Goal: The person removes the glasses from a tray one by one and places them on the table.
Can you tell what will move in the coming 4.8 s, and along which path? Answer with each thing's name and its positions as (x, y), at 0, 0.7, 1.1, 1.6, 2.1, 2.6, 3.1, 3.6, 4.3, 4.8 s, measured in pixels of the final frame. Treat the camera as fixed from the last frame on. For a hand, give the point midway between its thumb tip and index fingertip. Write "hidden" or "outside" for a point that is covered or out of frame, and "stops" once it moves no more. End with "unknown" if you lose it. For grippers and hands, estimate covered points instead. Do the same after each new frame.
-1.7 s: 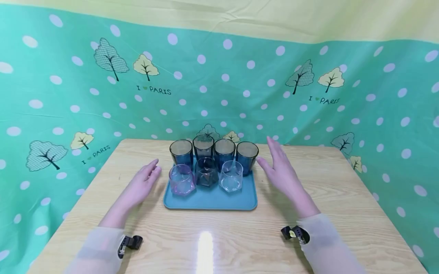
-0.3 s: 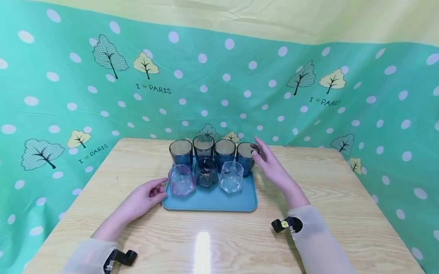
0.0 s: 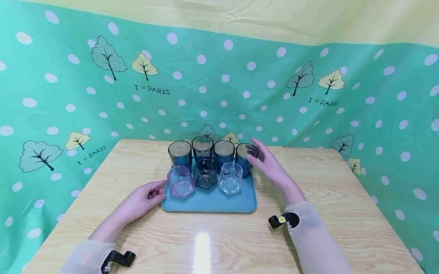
tall smoky gray glass: (246, 159) (246, 159) (246, 160) (247, 159) (249, 156) (256, 153) (265, 150) stops
right hand: (248, 147) (245, 150) (244, 152) (245, 152) (248, 149) (255, 144) (266, 140) stops

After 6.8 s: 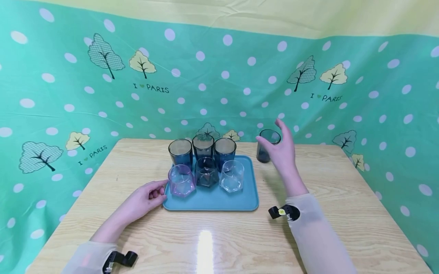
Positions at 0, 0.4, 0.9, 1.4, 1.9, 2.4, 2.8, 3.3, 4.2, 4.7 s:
right hand: (267, 126) (253, 123) (233, 128) (225, 138) (221, 143) stops

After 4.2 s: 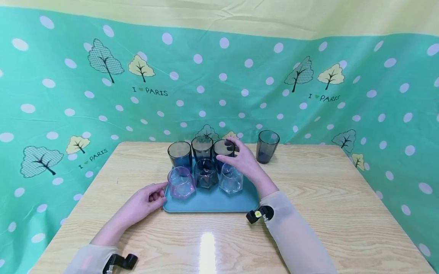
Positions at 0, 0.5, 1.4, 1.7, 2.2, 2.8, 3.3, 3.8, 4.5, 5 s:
tall smoky gray glass: (224, 154) (224, 154) (228, 150) (231, 147) (240, 141) (256, 142) (268, 149) (285, 152) (296, 151) (296, 150)
right hand: (219, 147) (219, 147) (223, 142) (226, 139) (236, 131) (255, 130) (269, 136) (287, 139) (298, 139) (300, 137)

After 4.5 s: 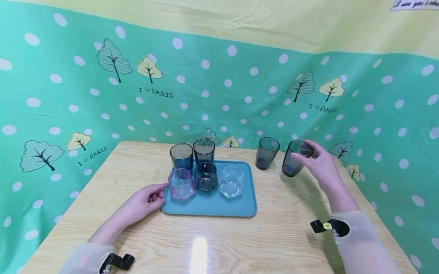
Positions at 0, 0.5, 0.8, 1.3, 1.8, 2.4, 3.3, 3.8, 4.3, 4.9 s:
tall smoky gray glass: (296, 158) (296, 157) (294, 157) (291, 156) stops
right hand: (299, 146) (300, 145) (298, 145) (293, 144) (291, 144) (290, 145) (290, 145) (290, 145) (292, 141) (283, 129)

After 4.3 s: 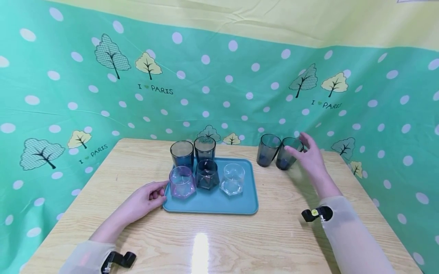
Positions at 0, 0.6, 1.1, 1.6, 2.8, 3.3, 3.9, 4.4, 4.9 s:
right hand: (294, 138) (285, 126) (257, 126) (230, 132) (203, 141) (202, 143) stops

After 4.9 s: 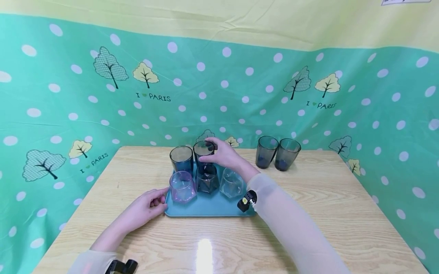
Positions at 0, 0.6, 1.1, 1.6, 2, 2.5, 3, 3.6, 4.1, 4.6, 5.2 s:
tall smoky gray glass: (204, 155) (204, 154) (207, 152) (216, 147) (228, 141) (242, 139) (256, 142) (273, 149) (288, 155) (299, 160) (310, 159)
right hand: (199, 148) (199, 149) (202, 146) (212, 139) (226, 132) (241, 129) (257, 132) (275, 138) (290, 143) (302, 148) (312, 148)

